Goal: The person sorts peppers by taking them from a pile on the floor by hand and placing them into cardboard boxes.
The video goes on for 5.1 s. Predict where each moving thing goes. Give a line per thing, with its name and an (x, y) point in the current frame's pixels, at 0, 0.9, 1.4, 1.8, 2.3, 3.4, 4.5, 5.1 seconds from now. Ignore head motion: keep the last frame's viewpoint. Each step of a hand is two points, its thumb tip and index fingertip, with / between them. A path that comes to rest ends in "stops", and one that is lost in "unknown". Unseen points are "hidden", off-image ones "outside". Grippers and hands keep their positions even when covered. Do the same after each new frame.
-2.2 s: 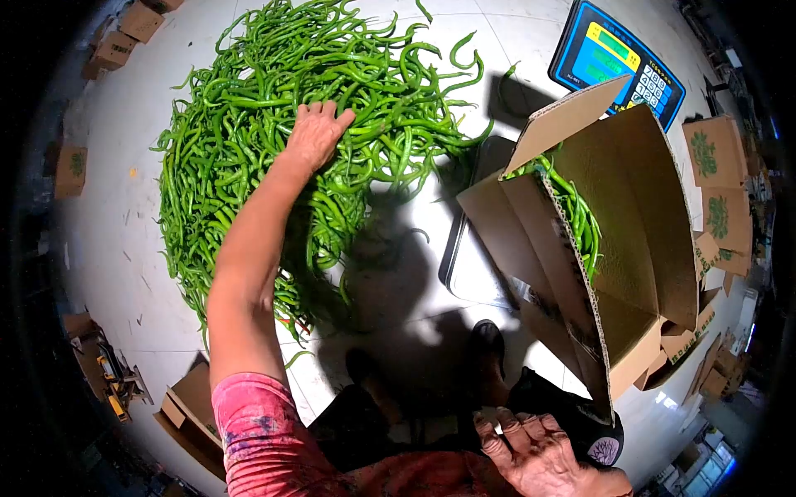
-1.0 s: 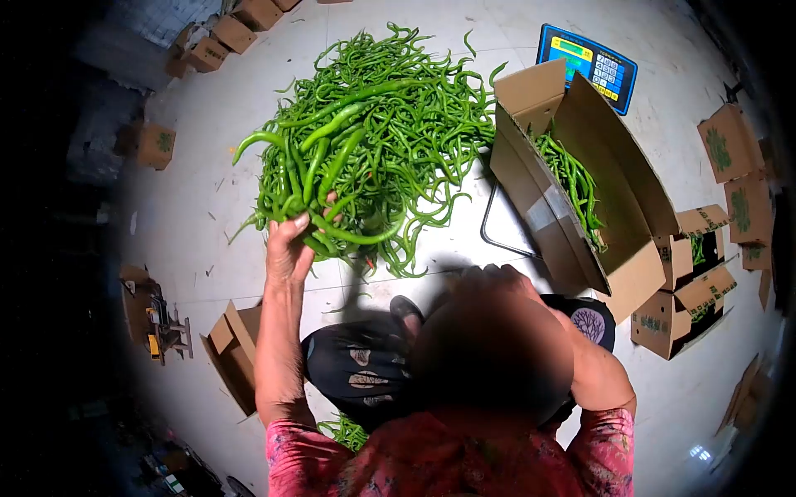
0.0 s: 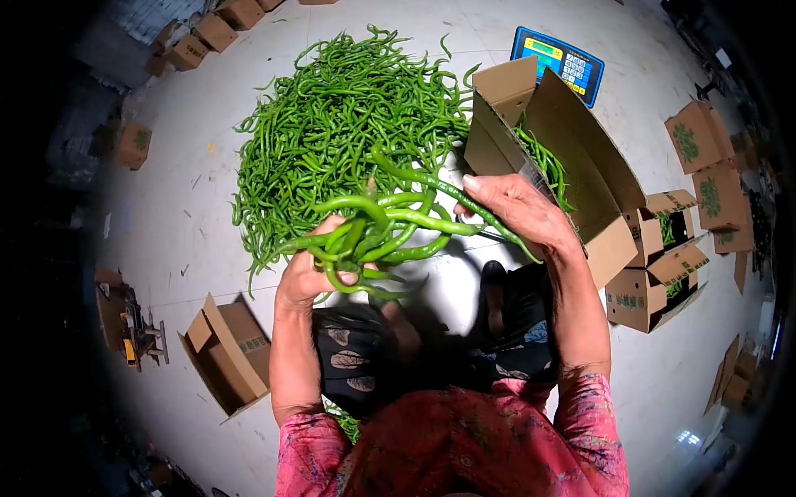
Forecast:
bunch of green peppers: (363, 234) (376, 224) (352, 214) (382, 214) (357, 209) (386, 217) (347, 213) (359, 216)
long dark green pepper: (455, 195) (534, 109) hidden hidden hidden hidden hidden hidden
hooked green pepper: hidden hidden (392, 180) (442, 182) (531, 147) hidden hidden hidden
long green pepper: hidden hidden hidden hidden hidden (454, 173) (422, 177) (579, 132)
left hand: (351, 280)/(363, 218) (358, 269)/(370, 215) (324, 256)/(356, 203) (376, 246)/(393, 201) (341, 239)/(363, 196) (372, 258)/(400, 210) (338, 256)/(362, 220) (352, 265)/(362, 216)
right hand: (467, 186)/(462, 212) (563, 147)/(556, 141) (517, 177)/(507, 171) (425, 219)/(424, 209) (522, 149)/(505, 130) (436, 193)/(424, 196) (466, 178)/(457, 172) (609, 148)/(597, 143)

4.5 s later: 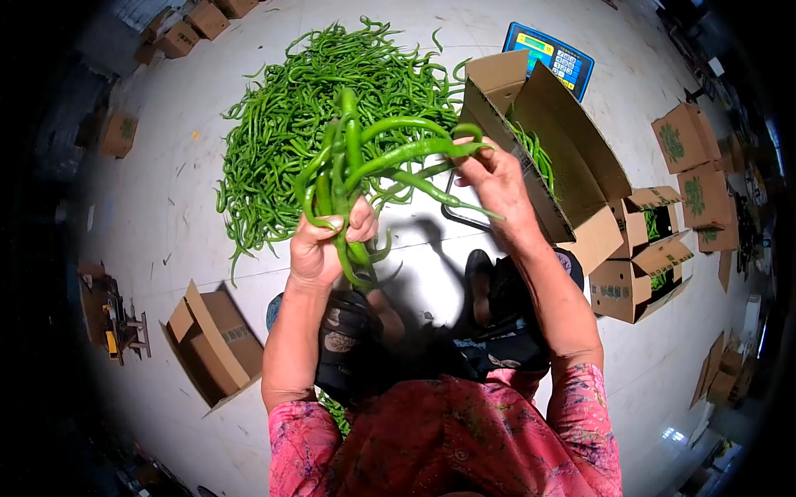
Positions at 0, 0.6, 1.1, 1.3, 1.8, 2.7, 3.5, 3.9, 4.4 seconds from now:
bunch of green peppers: (342, 180) (353, 186) (430, 249) (447, 260) (442, 265) (442, 251) (439, 255) (438, 256) (429, 235)
long green pepper: (417, 149) (568, 119) hidden hidden hidden hidden hidden hidden hidden
light green pepper: hidden hidden (376, 199) (397, 205) (437, 144) hidden hidden hidden hidden
left hand: (331, 223)/(356, 189) (344, 234)/(355, 188) (406, 291)/(426, 222) (416, 294)/(446, 240) (407, 286)/(435, 246) (404, 282)/(429, 233) (406, 283)/(425, 241) (407, 287)/(425, 244) (398, 264)/(416, 214)
right hand: (459, 154)/(450, 149) (597, 135)/(586, 130) (507, 150)/(494, 141) (476, 163)/(468, 153) (444, 160)/(439, 153) outside (553, 495)/(530, 496) outside outside

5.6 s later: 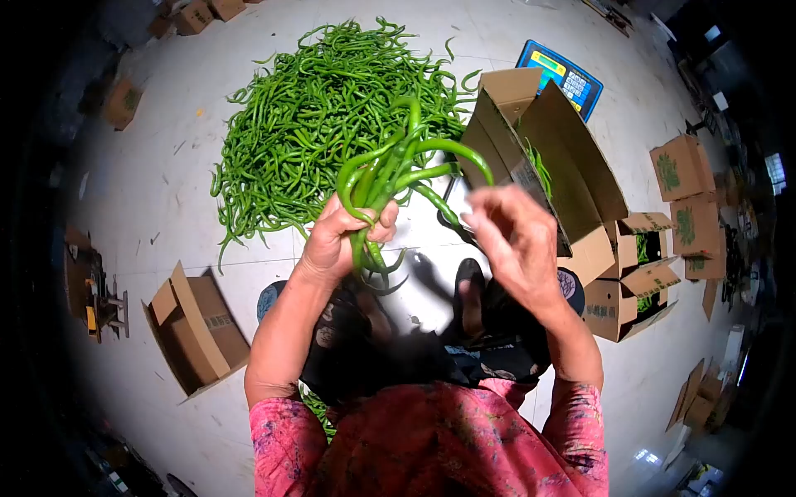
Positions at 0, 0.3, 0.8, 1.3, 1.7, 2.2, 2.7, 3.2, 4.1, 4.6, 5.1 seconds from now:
bunch of green peppers: (379, 184) (388, 186) (393, 180) (386, 182) (394, 179) (438, 182) (464, 203) (449, 218) (508, 236) (521, 242) (518, 239)
curved green pepper: (423, 175) (440, 182) (520, 173) (535, 169) hidden hidden hidden hidden hidden hidden hidden
curved green pepper: hidden hidden hidden hidden hidden (466, 132) (482, 146) (446, 150) (608, 193) hidden hidden
curled green pepper: hidden hidden hidden hidden hidden hidden hidden hidden (489, 203) (506, 211) (454, 146)
left hand: (362, 218)/(384, 176) (370, 217)/(401, 187) (382, 209)/(399, 186) (381, 207)/(394, 182) (395, 211)/(400, 170) (426, 221)/(418, 167) (447, 216)/(452, 187) (443, 214)/(438, 200) (541, 138)/(550, 116) (493, 216)/(497, 204) (453, 166)/(449, 155)
right hand: (472, 222)/(472, 206) (457, 196)/(456, 177) (529, 189)/(515, 190) (552, 205)/(551, 192) (536, 219)/(530, 205) (418, 224)/(430, 197) (464, 198)/(448, 185) (450, 223)/(444, 200) (508, 218)/(498, 210) (521, 228)/(506, 214) (521, 225)/(498, 204)

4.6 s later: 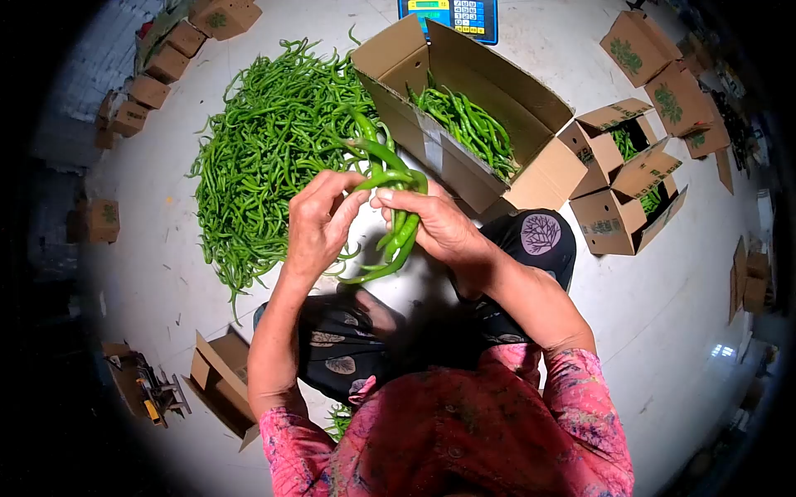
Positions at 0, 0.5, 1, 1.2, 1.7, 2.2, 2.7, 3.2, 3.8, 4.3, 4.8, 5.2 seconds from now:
bunch of green peppers: (400, 205) (400, 203) (399, 212) (403, 211) (406, 209) (409, 204) (402, 212) (397, 227) (406, 209) (401, 215) (422, 206) (427, 185)
curled green pepper: (371, 183) (270, 161) hidden hidden hidden hidden hidden hidden hidden hidden hidden hidden
slender green pepper: hidden hidden hidden hidden hidden hidden (380, 201) (327, 138) hidden hidden hidden hidden
slender green pepper: hidden hidden hidden hidden hidden hidden hidden hidden hidden (359, 194) (304, 121) hidden
left hand: (362, 193)/(360, 180) (274, 179)/(275, 169) (334, 83)/(336, 53) (291, 150)/(288, 133) (269, 165)/(266, 152) (392, 180)/(387, 152) (377, 210)/(374, 202) (328, 138)/(332, 132) (397, 227)/(389, 209) (346, 206)/(346, 202) (285, 158)/(280, 142) (376, 179)/(374, 168)
right hand: (388, 193)/(375, 184) (387, 190)/(367, 178) (383, 190)/(362, 190) (389, 186)/(363, 188) (396, 176)/(376, 179) (406, 161)/(384, 169) (387, 179)/(379, 173) (377, 211)/(373, 204) (396, 178)/(386, 171) (381, 210)/(372, 203) (409, 173)/(397, 172) (423, 154)/(407, 148)

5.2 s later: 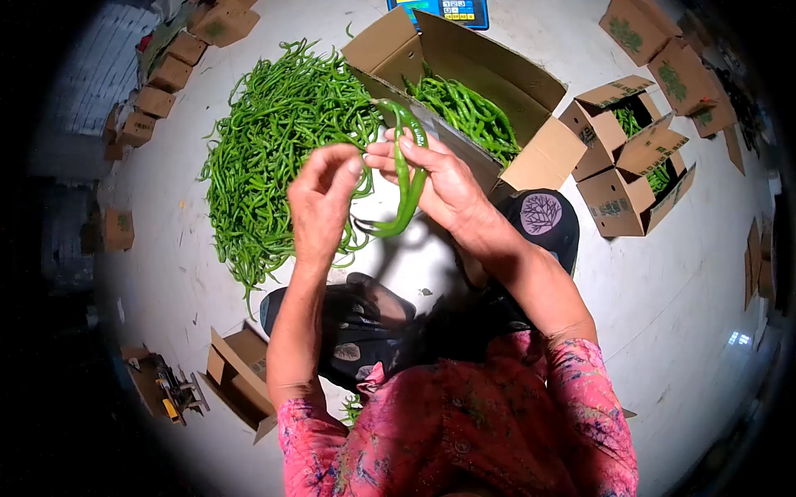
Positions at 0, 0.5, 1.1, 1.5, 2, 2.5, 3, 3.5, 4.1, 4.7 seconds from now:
bunch of green peppers: (412, 168) (422, 176) (417, 171) (404, 158) (305, 106) hidden hidden hidden hidden hidden
long green pepper: (403, 193) (332, 180) (451, 101) hidden hidden hidden hidden hidden hidden hidden
left hand: (359, 164)/(358, 155) (329, 173)/(336, 167) (383, 95)/(383, 93) (408, 210)/(406, 203) (315, 120)/(324, 104) (379, 104)/(388, 97) (274, 243)/(278, 240) (308, 260)/(311, 259) (289, 177)/(271, 158) (287, 166)/(283, 152)
right hand: (405, 138)/(390, 134) (406, 149)/(398, 151) (412, 143)/(399, 148) (405, 141)/(392, 145) (413, 159)/(404, 152) (375, 236)/(375, 234) (356, 202)/(344, 208) (335, 190)/(334, 196) (318, 229)/(310, 224) (307, 223)/(300, 218)

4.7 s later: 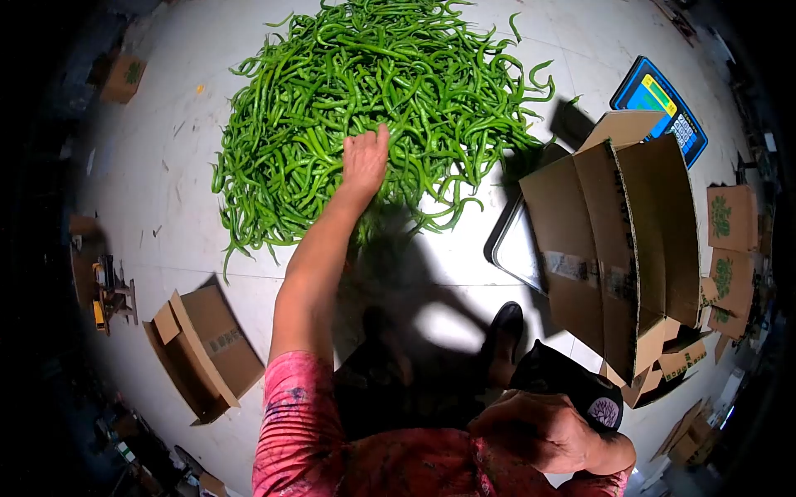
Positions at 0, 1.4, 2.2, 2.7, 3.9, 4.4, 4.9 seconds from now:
bunch of green peppers: (367, 127) (314, 340) (342, 383) (351, 399) (417, 419) (412, 393) (384, 353)
red and green pepper: hidden (375, 301) (410, 315) (472, 298) hidden hidden hidden
left hand: (376, 150)/(383, 128) (268, 289)/(310, 249) (290, 335)/(326, 322) (303, 356)/(330, 364) (402, 413)/(461, 379) (400, 378)/(420, 357) (367, 334)/(379, 298)
right hand: (489, 441)/(479, 425) (493, 388)/(473, 384) (431, 439)/(427, 423) (492, 407)/(458, 390) (558, 402)/(549, 370) (432, 416)/(455, 377) (466, 366)/(475, 356)

